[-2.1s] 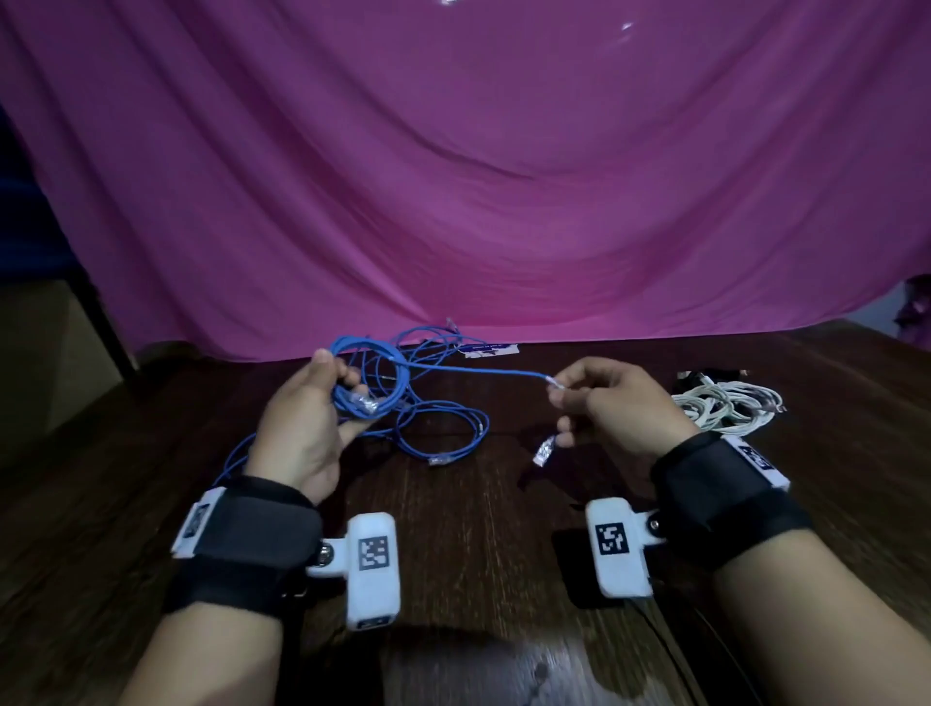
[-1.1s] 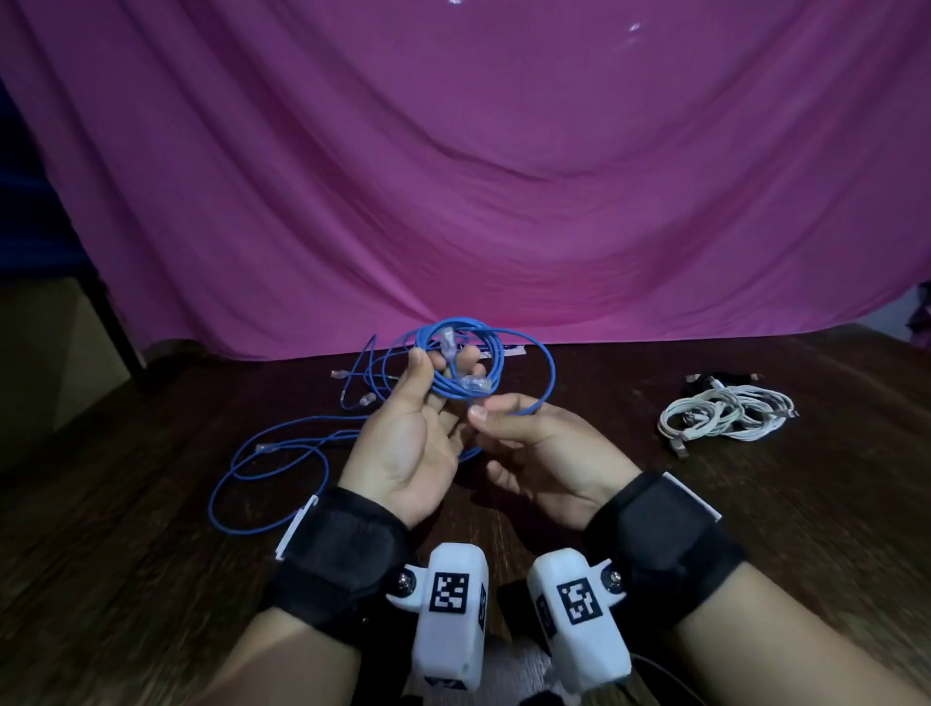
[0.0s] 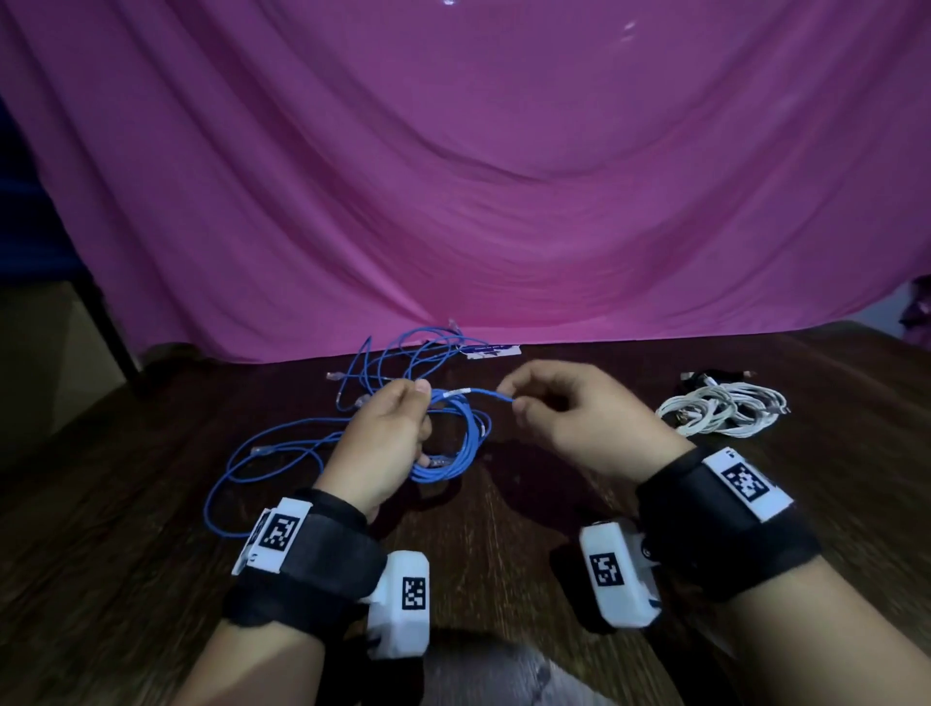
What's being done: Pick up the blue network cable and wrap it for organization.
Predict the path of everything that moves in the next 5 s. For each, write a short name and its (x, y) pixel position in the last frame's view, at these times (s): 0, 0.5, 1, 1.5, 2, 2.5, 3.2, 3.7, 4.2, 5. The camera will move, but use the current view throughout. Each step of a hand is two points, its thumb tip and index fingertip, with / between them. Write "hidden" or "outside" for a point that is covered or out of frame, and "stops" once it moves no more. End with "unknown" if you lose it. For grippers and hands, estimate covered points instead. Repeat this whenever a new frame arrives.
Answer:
blue network cable: (448, 435) (471, 448) (478, 451) (473, 428) (477, 436) (630, 412) (694, 427) stops
blue network cable: (403, 357) (403, 357) (403, 357) (403, 357) (403, 357) (403, 357) (462, 392) (455, 416) (622, 228) (792, 201)
left hand: (425, 382)/(428, 410) (448, 390)/(451, 419) (455, 392)/(465, 416) (433, 368)/(459, 392) (451, 373)/(462, 389) (434, 401)/(433, 411) (491, 358)/(477, 393) (458, 396)/(453, 410) (386, 448)/(385, 451) (536, 424)/(541, 437)
right hand: (515, 403)/(505, 407) (498, 397)/(503, 398) (508, 390)/(510, 402) (491, 381)/(488, 412) (481, 410)/(487, 424) (636, 396)/(648, 408) (506, 401)/(510, 371) (495, 401)/(516, 403) (661, 139)/(662, 184) (702, 15)/(683, 60)

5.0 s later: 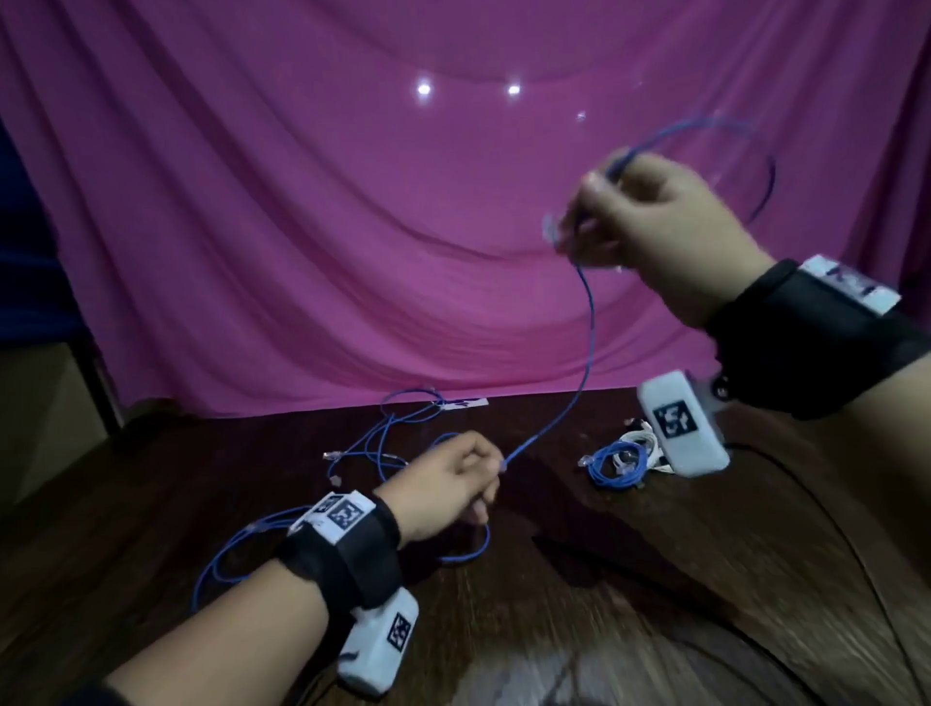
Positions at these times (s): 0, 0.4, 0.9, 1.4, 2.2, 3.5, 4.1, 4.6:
blue network cable: (589, 328) (506, 396) (475, 381) (464, 383) (464, 397) (507, 467) (509, 425) (462, 463)
left hand: (495, 462)/(499, 472) (466, 351)/(462, 362) (387, 422)/(396, 447) (385, 382)/(399, 399) (419, 397)/(425, 401) (465, 436)/(475, 429) (452, 405)/(478, 422) (394, 424)/(414, 430)
right hand: (584, 187)/(575, 213) (522, 306)/(531, 340) (570, 316)/(568, 354) (552, 303)/(536, 328) (496, 371)/(474, 383) (564, 390)/(554, 382) (577, 397)/(573, 387) (506, 399)/(496, 399)

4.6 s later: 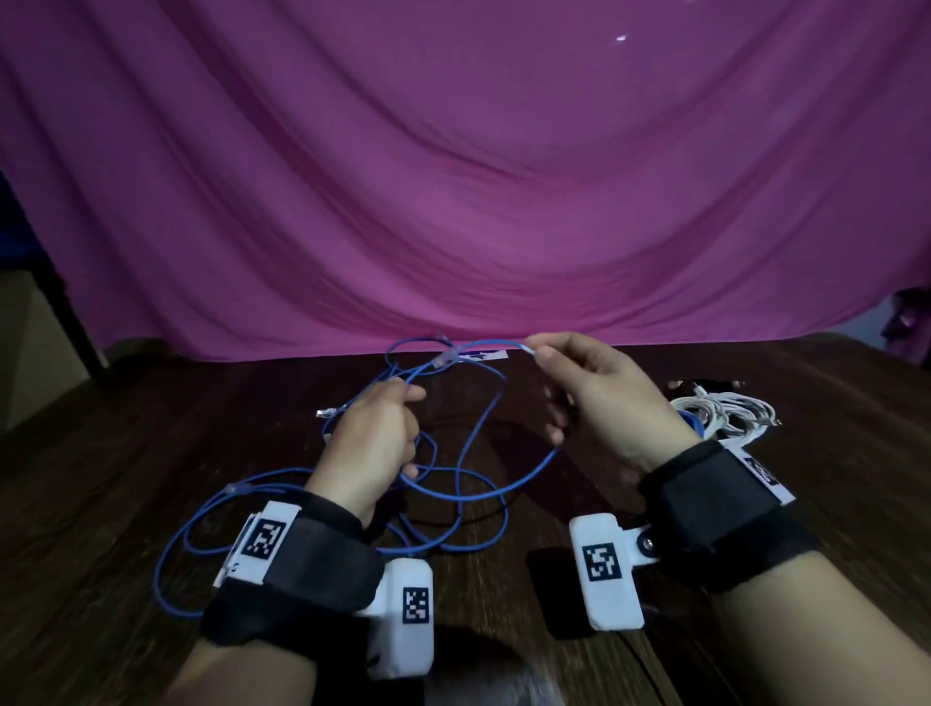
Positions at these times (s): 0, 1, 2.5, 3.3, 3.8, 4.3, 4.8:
blue network cable: (477, 429) (477, 466) (495, 464) (474, 443) (501, 500) (461, 439) (460, 420)
left hand: (394, 379)/(419, 387) (449, 393)/(453, 401) (458, 386)/(477, 388) (435, 384)/(458, 426) (483, 384)/(484, 436) (421, 353)/(427, 396) (417, 345)/(425, 383)
right hand: (538, 354)/(524, 352) (490, 382)/(490, 411) (503, 380)/(495, 381) (527, 389)/(521, 413) (492, 416)/(500, 438) (534, 366)/(534, 365) (510, 358)/(503, 327)

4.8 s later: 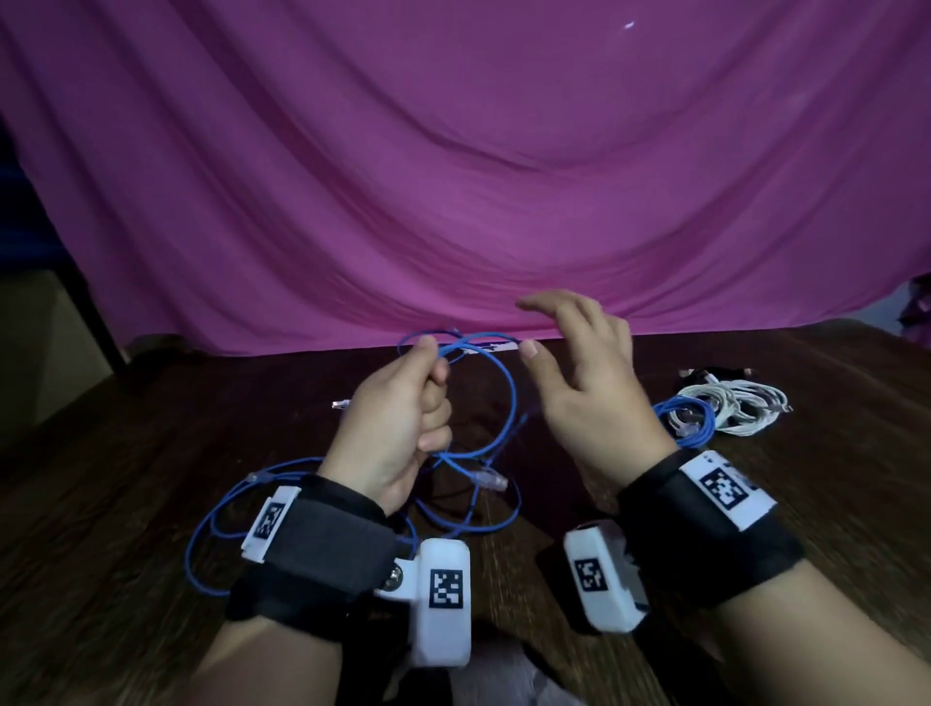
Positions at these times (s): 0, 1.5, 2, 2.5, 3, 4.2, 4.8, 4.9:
blue network cable: (474, 408) (445, 330) (491, 355) (471, 372) (450, 379) (419, 404) (498, 395) (496, 396)
left hand: (432, 336)/(440, 372) (397, 333)/(423, 332) (439, 340)/(461, 355) (425, 344)/(439, 362) (404, 331)/(421, 351) (374, 320)/(386, 338) (470, 342)/(495, 368) (471, 338)/(497, 370)
right hand: (522, 347)/(516, 317) (510, 356)/(517, 356) (515, 369)/(488, 348) (517, 357)/(521, 355) (493, 383)/(494, 379) (456, 410)/(454, 414) (494, 332)/(493, 362) (493, 331)/(494, 366)

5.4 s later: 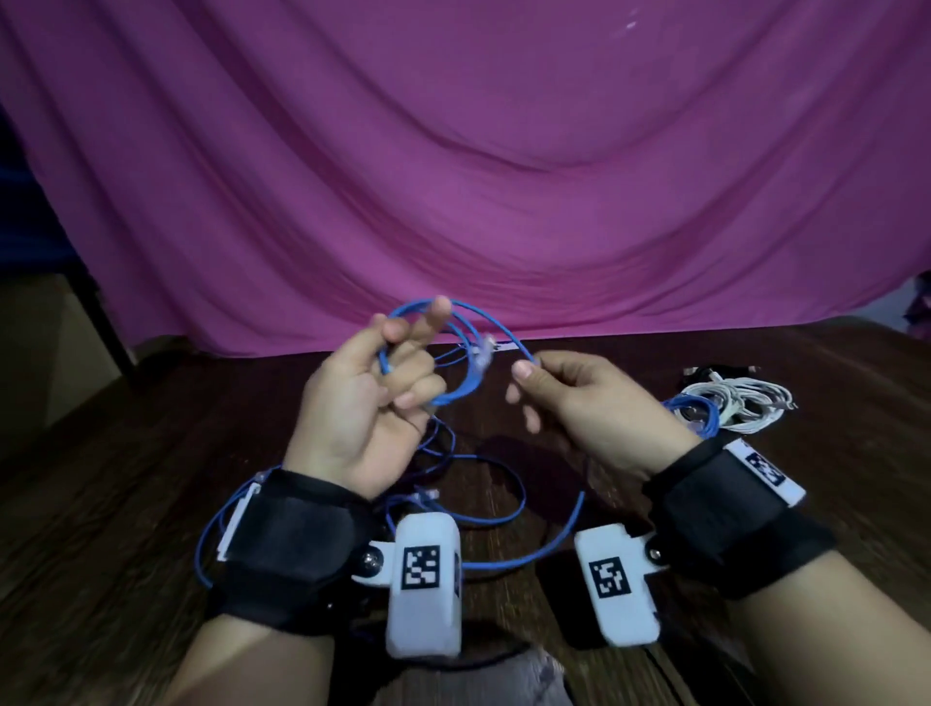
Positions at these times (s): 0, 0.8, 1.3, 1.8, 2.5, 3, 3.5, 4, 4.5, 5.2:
blue network cable: (441, 354) (481, 408) (392, 342) (393, 351) (410, 351) (396, 336) (486, 373) (480, 376) (416, 346) (429, 334)
left hand: (398, 318)/(395, 336) (464, 344)/(491, 396) (329, 293)/(352, 308) (414, 333)/(419, 319) (342, 295)/(356, 322) (327, 302)/(343, 317) (435, 327)/(443, 354) (432, 336)/(452, 369) (365, 318)/(395, 340) (379, 329)/(403, 346)
right hand: (517, 362)/(513, 399) (499, 359)/(520, 368) (485, 397)/(476, 434) (456, 401)/(455, 434) (529, 352)/(515, 380) (530, 375)/(521, 396) (541, 340)/(517, 345) (472, 422)/(471, 381) (499, 423)/(508, 427) (524, 380)/(522, 365)

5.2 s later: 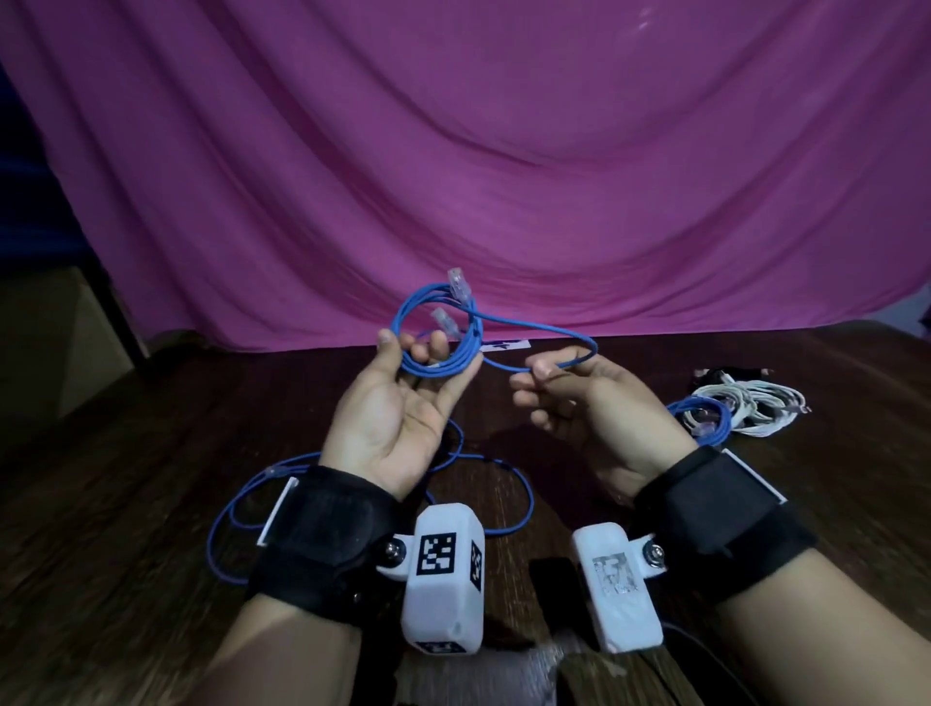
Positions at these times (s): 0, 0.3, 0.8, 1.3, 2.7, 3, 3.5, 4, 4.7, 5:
blue network cable: (441, 330) (457, 343) (477, 396) (463, 424) (488, 397) (494, 395) (474, 386) (472, 373) (643, 404) (675, 417)
left hand: (390, 325)/(414, 341) (404, 337)/(427, 351) (454, 345)/(471, 383) (449, 364)/(467, 404) (454, 335)/(471, 374) (471, 332)/(485, 369) (451, 334)/(462, 364) (428, 327)/(447, 349) (525, 452)/(507, 455) (504, 541)/(490, 526)
right hand: (534, 378)/(533, 363) (492, 405)/(492, 399) (475, 391)/(483, 341) (593, 307)/(609, 313) (485, 381)/(461, 399) (488, 415)/(491, 393) (484, 416)/(491, 419) (478, 408)/(487, 402) (645, 389)/(657, 404) (685, 406)/(703, 423)

